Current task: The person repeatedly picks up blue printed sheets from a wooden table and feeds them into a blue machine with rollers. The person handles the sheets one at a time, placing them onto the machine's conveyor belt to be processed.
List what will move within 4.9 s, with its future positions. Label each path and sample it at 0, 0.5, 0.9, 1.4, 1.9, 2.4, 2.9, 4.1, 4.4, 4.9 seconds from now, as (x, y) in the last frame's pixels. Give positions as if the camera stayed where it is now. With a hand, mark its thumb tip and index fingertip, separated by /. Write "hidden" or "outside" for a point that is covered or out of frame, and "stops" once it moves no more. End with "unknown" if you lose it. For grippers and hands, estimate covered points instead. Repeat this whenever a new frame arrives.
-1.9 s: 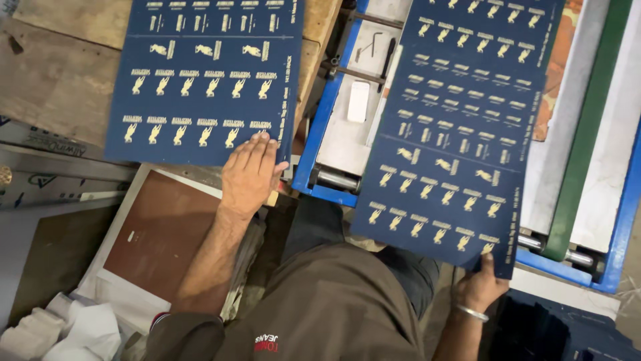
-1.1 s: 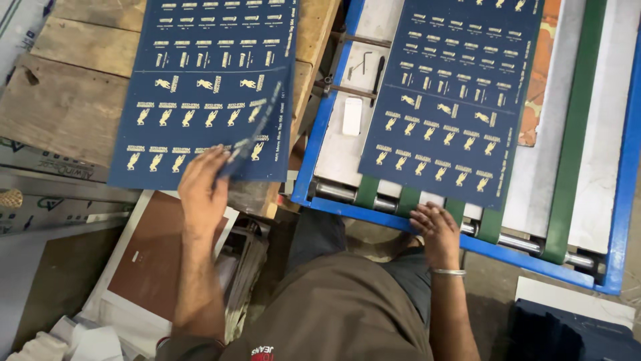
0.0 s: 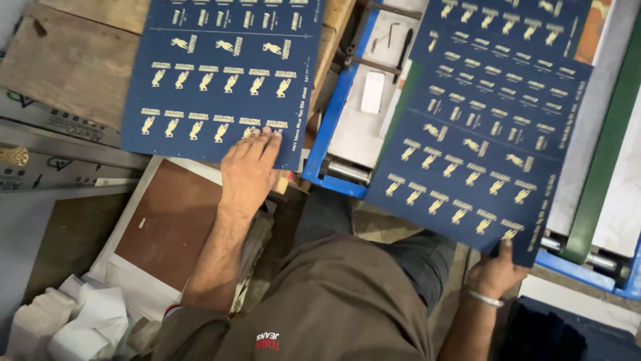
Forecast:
blue printed sheet: (479, 148) (469, 150) (483, 110) (492, 56) (492, 56) (492, 56) (492, 56) hidden hidden hidden
blue printed sheet: (225, 65) (225, 65) (225, 65) (228, 60) (324, 92) (478, 133) (462, 132) (504, 21) stops
blue printed sheet: hidden hidden hidden hidden (223, 67) (223, 67) (223, 67) (422, 107) (470, 143) (461, 146)
left hand: (276, 163)/(277, 133) (277, 161)/(278, 140) (277, 171)/(277, 148) (247, 171)/(252, 143) (372, 240)/(380, 201) (277, 172)/(276, 148) (263, 179)/(264, 145) (295, 190)/(286, 152) (280, 180)/(281, 146) (271, 178)/(275, 145)
right hand: (505, 241)/(522, 232) (495, 238)/(504, 231) (499, 194)/(496, 192) (493, 171)/(478, 169) (399, 186)/(402, 169) (518, 220)/(534, 216) (497, 225)/(503, 221) (490, 198)/(502, 188) (510, 235)/(524, 229) (498, 247)/(513, 239)

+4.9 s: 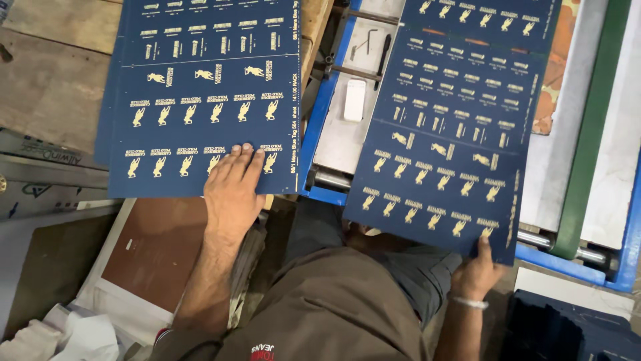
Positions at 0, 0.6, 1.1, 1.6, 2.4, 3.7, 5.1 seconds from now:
blue printed sheet: (443, 145) (425, 93) (425, 93) (425, 93) (425, 93) hidden hidden
blue printed sheet: (208, 80) (209, 93) (339, 105) (470, 138) (451, 125) (509, 7) hidden
blue printed sheet: hidden hidden (199, 88) (199, 88) (199, 88) (432, 113) (460, 77)
left hand: (258, 185)/(260, 151) (257, 170)/(255, 143) (333, 210)/(322, 162) (273, 150)/(260, 132) (265, 178)/(261, 147) (271, 169)/(262, 138) (237, 174)/(244, 147)
right hand: (484, 239)/(498, 230) (430, 202)/(422, 194) (428, 190)/(433, 172) (522, 232)/(530, 226) (496, 214)/(499, 207) (503, 207)/(516, 201) (416, 202)/(406, 190)

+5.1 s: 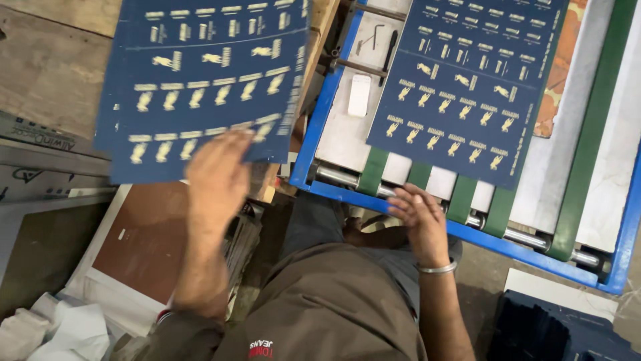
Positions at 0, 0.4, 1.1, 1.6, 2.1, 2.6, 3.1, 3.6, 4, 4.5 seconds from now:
blue printed sheet: (208, 70) (330, 95) (441, 160) (451, 128) (466, 88) (499, 8) (499, 8) (499, 8) (499, 8) hidden
blue printed sheet: hidden (189, 64) (189, 64) (189, 64) (189, 64) (265, 86) (441, 104) (444, 151) (458, 112) (470, 68)
left hand: (240, 162)/(248, 135) (347, 229)/(348, 187) (270, 176)/(269, 139) (268, 174)/(268, 141) (265, 177)/(269, 144) (340, 209)/(343, 169) (276, 165)/(262, 125) (273, 177)/(269, 140) (269, 172)/(269, 149) (219, 137)/(218, 118)
right hand: (417, 198)/(407, 186) (413, 189)/(415, 176) (479, 261)/(487, 253) (497, 222)/(508, 216) (481, 181)/(478, 177) (370, 198)/(361, 179) (504, 201)/(514, 192) (488, 250)/(494, 241) (492, 201)/(495, 196) (432, 197)/(423, 187)

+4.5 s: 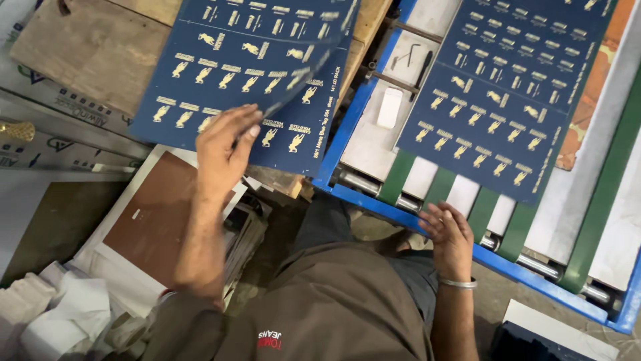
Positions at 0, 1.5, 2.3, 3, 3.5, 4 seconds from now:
blue printed sheet: (245, 60) (473, 151) (544, 32) stops
blue printed sheet: (298, 130) (298, 130) (323, 96) (488, 157) (460, 173) (478, 126)
left hand: (257, 131)/(258, 113) (290, 176)/(295, 145) (377, 221)/(383, 183) (288, 166)/(294, 140) (286, 170)/(291, 144) (285, 176)/(289, 143)
right hand: (447, 213)/(439, 203) (502, 244)/(511, 237) (388, 203)/(379, 190) (513, 248)/(526, 242) (485, 270)/(497, 264) (488, 220)/(482, 217)

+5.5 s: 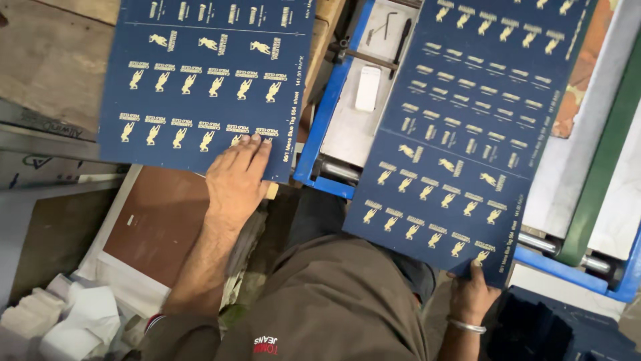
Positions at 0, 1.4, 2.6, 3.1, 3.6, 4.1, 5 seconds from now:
blue printed sheet: (451, 160) (497, 39) (497, 39) hidden hidden hidden hidden
blue printed sheet: (207, 68) (327, 91) (463, 122) (491, 68) stops
blue printed sheet: hidden (160, 73) (160, 73) (189, 57) (347, 103) (479, 131) (473, 93)
left hand: (266, 175)/(266, 141) (358, 224)/(350, 174) (264, 169)/(258, 139) (227, 157)/(228, 130) (322, 212)/(312, 165) (261, 166)/(255, 133) (258, 181)/(257, 151)
right hand: (473, 260)/(481, 251) (408, 182)/(408, 175) (495, 212)/(506, 207) (433, 200)/(424, 187) (435, 197)/(447, 177) (510, 226)/(521, 220) (488, 186)/(490, 179)

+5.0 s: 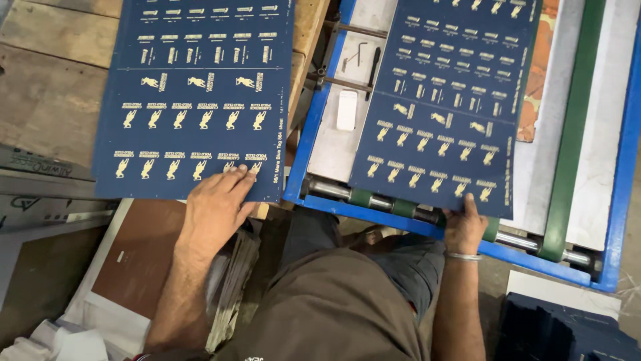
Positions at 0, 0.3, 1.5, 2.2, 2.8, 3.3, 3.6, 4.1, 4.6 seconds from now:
blue printed sheet: (441, 112) (474, 14) (474, 14) (474, 14) hidden hidden hidden hidden hidden
blue printed sheet: (197, 85) (183, 84) (449, 162) (453, 106) outside outside outside outside hidden
blue printed sheet: hidden (204, 74) (204, 74) (204, 74) (221, 82) (393, 113) (465, 136) (435, 140) (451, 82)
blue printed sheet: hidden hidden hidden hidden (171, 42) (171, 42) (214, 62) (196, 71) (182, 72)
left hand: (254, 201)/(253, 173) (199, 164)/(203, 145) (255, 188)/(251, 156) (252, 182)/(251, 156) (267, 170)/(266, 144) (284, 181)/(264, 136) (253, 183)/(248, 145) (252, 188)/(246, 156) (244, 191)/(244, 155)
right hand: (469, 197)/(470, 191) (430, 205)/(421, 198) (492, 255)/(502, 247) (483, 191)/(491, 194) (390, 205)/(382, 185) (464, 197)/(469, 189) (494, 225)/(511, 220) (475, 230)/(490, 224) (459, 184)/(453, 180)

